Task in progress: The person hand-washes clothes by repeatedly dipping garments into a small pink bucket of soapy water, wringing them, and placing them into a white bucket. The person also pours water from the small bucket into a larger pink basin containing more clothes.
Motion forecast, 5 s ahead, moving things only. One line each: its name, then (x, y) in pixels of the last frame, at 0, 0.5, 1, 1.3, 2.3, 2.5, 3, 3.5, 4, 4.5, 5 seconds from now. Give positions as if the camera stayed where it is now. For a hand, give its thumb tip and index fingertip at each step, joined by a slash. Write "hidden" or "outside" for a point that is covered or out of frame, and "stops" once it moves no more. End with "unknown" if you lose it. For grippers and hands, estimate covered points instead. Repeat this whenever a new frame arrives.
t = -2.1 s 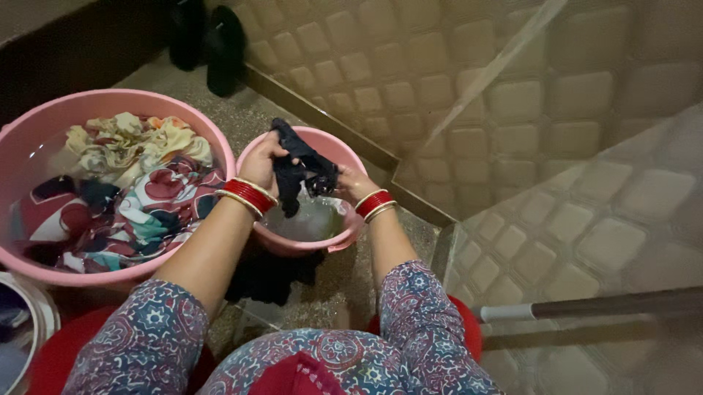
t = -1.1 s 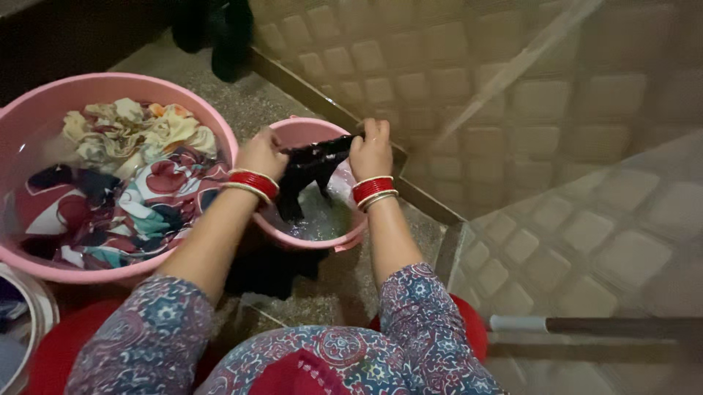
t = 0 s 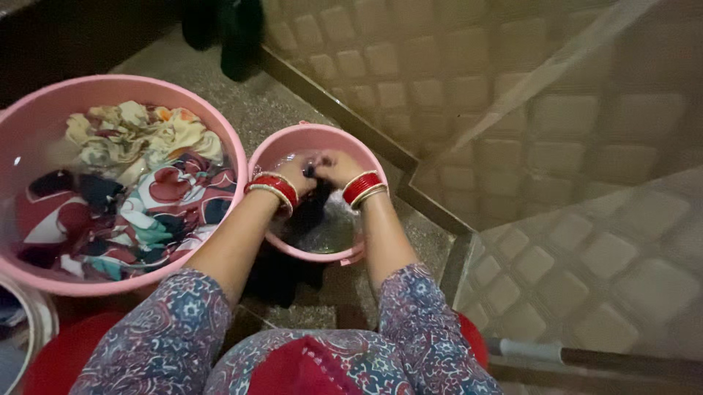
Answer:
dark navy garment: (313, 195) (318, 173) (274, 210) (299, 215) (272, 260) (261, 257) (158, 228) (42, 295) (27, 328) stops
white garment: (343, 204) (343, 204) (343, 204) (343, 204) (343, 204) (343, 204) (343, 204) (343, 204) (343, 204) (305, 200) (298, 209)
left hand: (315, 178)/(311, 165) (305, 138)/(313, 129) (267, 168)/(285, 175) (292, 182)/(312, 190) (288, 275)/(275, 245) (272, 271)/(249, 225) (143, 252)/(129, 214) (32, 264)/(23, 265) (267, 232)/(272, 211) (279, 237)/(281, 228) (282, 240)/(286, 222)
right hand: (315, 173)/(316, 169) (303, 197)/(307, 175) (280, 236)/(274, 207) (293, 171)/(305, 165) (276, 261)/(264, 244) (268, 272)/(259, 243) (183, 252)/(176, 211) (208, 154)/(205, 142) (339, 160)/(346, 162) (318, 215)/(309, 207) (326, 164)/(323, 174)

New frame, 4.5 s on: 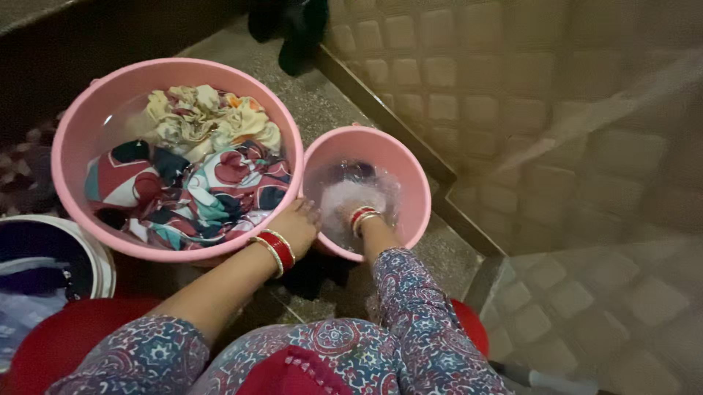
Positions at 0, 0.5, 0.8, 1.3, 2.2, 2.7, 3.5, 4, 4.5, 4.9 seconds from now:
white garment: (347, 201) (360, 207) (414, 206) (408, 236) (378, 192) (341, 199) (492, 195) (374, 214) (402, 225) (382, 228)
left hand: (312, 233)/(314, 224) (314, 237)/(319, 219) (359, 207)/(350, 162) (340, 149)/(344, 125) (342, 163)/(337, 162) (329, 211)/(320, 213) (487, 82)/(481, 82) (335, 172)/(348, 178) (338, 151)/(367, 146) (381, 221)/(379, 207)
right hand: (345, 215)/(337, 205) (365, 166)/(360, 175) (418, 143)/(410, 136) (414, 162)/(439, 137) (389, 169)/(385, 172) (345, 216)/(343, 210) (357, 196)/(357, 167) (356, 182)/(358, 165) (415, 156)/(381, 147) (368, 165)/(361, 164)

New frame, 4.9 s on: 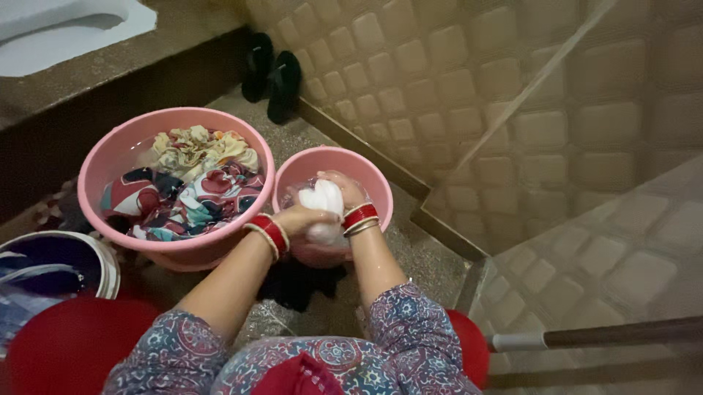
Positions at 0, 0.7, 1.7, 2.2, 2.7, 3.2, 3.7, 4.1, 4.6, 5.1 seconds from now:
white garment: (323, 207) (309, 196) (309, 209) (131, 184) (103, 258) (81, 289) stops
left hand: (335, 214)/(338, 208) (311, 193)/(323, 193) (302, 225)/(292, 187) (137, 218)/(104, 184) (107, 278)/(83, 264) (203, 209)/(198, 209) (309, 240)/(296, 236) (309, 243)/(297, 243) (309, 243)/(310, 230) (346, 215)/(326, 189)
right hand: (326, 176)/(321, 176) (327, 163)/(313, 148) (309, 185)/(312, 188) (200, 190)/(206, 177) (189, 208)/(190, 191) (338, 152)/(335, 152) (344, 199)/(350, 197) (320, 224)/(323, 223) (345, 170)/(342, 168) (352, 165)/(348, 150)

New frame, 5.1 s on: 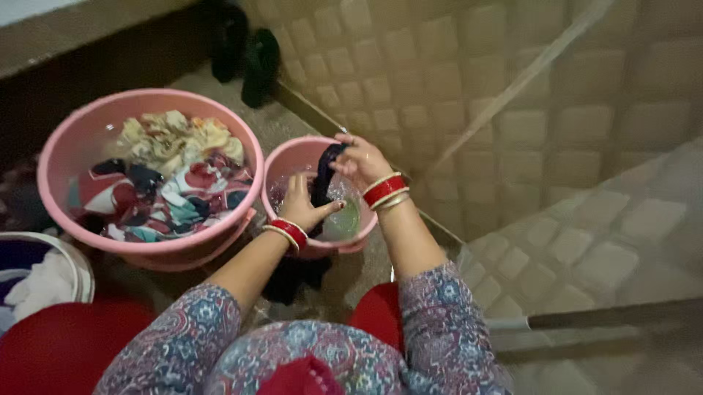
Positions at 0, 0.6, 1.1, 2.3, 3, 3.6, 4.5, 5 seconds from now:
black garment: (324, 179) (317, 184) (305, 191) (334, 186) (305, 200) (327, 202) (262, 252) (217, 225)
left hand: (335, 207)/(314, 180) (283, 160)/(271, 147) (299, 203)/(295, 202) (347, 168)/(342, 158) (285, 176)/(295, 187) (343, 206)/(348, 193) (265, 261)/(255, 222) (214, 245)/(209, 210)
right hand: (342, 157)/(338, 141) (371, 156)/(374, 150) (325, 206)/(319, 196) (343, 144)/(350, 138) (312, 195)/(313, 188) (331, 164)/(342, 170) (259, 247)/(259, 238) (215, 244)/(207, 227)

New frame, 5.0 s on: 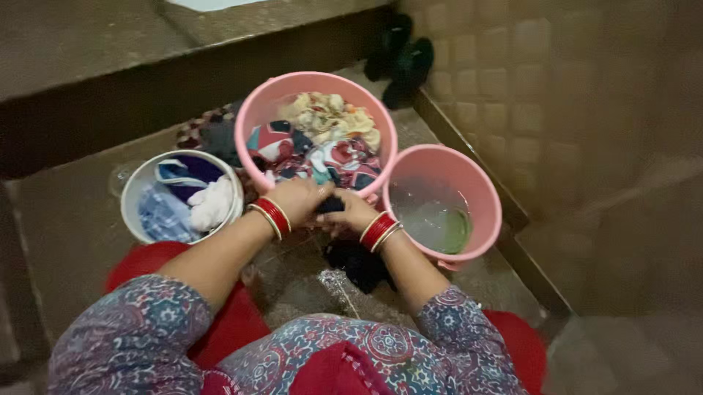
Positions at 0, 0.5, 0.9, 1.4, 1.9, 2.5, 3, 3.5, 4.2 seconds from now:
black garment: (330, 205) (169, 212) stops
green cap: (455, 232) (455, 232) (455, 232) (455, 232) (455, 232) (430, 186) (450, 175) (461, 207) (472, 209)
left hand: (324, 221)/(329, 190) (218, 161)/(179, 131) (348, 201)/(348, 167) (370, 227)/(377, 218) (374, 237)/(371, 229) (384, 231)/(395, 207) (426, 149)/(433, 153) (450, 173)/(446, 181) (476, 213)/(461, 195)
right hand: (322, 221)/(319, 204) (346, 167)/(343, 159) (468, 160)/(466, 156) (435, 215)/(444, 213) (428, 227)/(431, 226) (462, 184)/(453, 176) (460, 187)/(458, 180) (491, 195)/(487, 181) (470, 179)/(465, 184)

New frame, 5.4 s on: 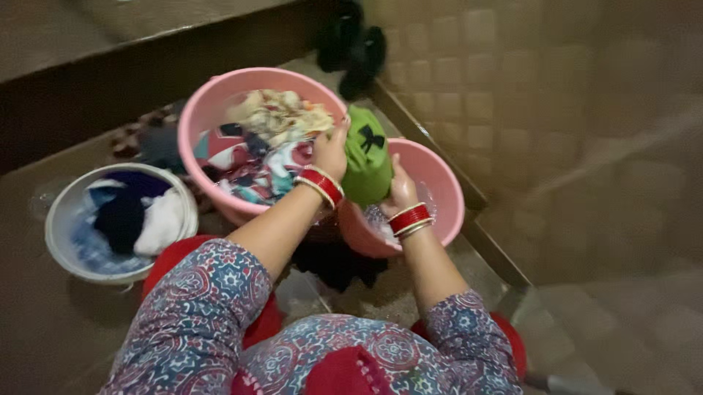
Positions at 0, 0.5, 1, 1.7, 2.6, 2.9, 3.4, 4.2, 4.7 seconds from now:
green cap: (366, 156) (119, 139) (142, 176) (152, 193) stops
small off-white cloth: hidden hidden hidden hidden hidden hidden (375, 216) (406, 184) (403, 175)
small dark cloth: hidden (376, 184) (376, 184) (376, 184) (376, 184) (380, 204) (385, 227) (427, 209) (415, 228)
left hand: (346, 119)/(354, 137) (73, 96)/(92, 126) (134, 163)/(121, 185) (176, 175)/(112, 187) (367, 224)/(353, 220) (366, 226)/(353, 221) (369, 229)/(356, 225) (384, 205)/(384, 188) (407, 184)/(413, 163)
right hand: (397, 157)/(371, 158) (294, 169)/(296, 169) (276, 184)/(287, 180) (269, 187)/(282, 182) (366, 212)/(363, 184) (358, 216)/(360, 202) (384, 210)/(389, 208) (423, 179)/(415, 178) (405, 178)/(406, 155)

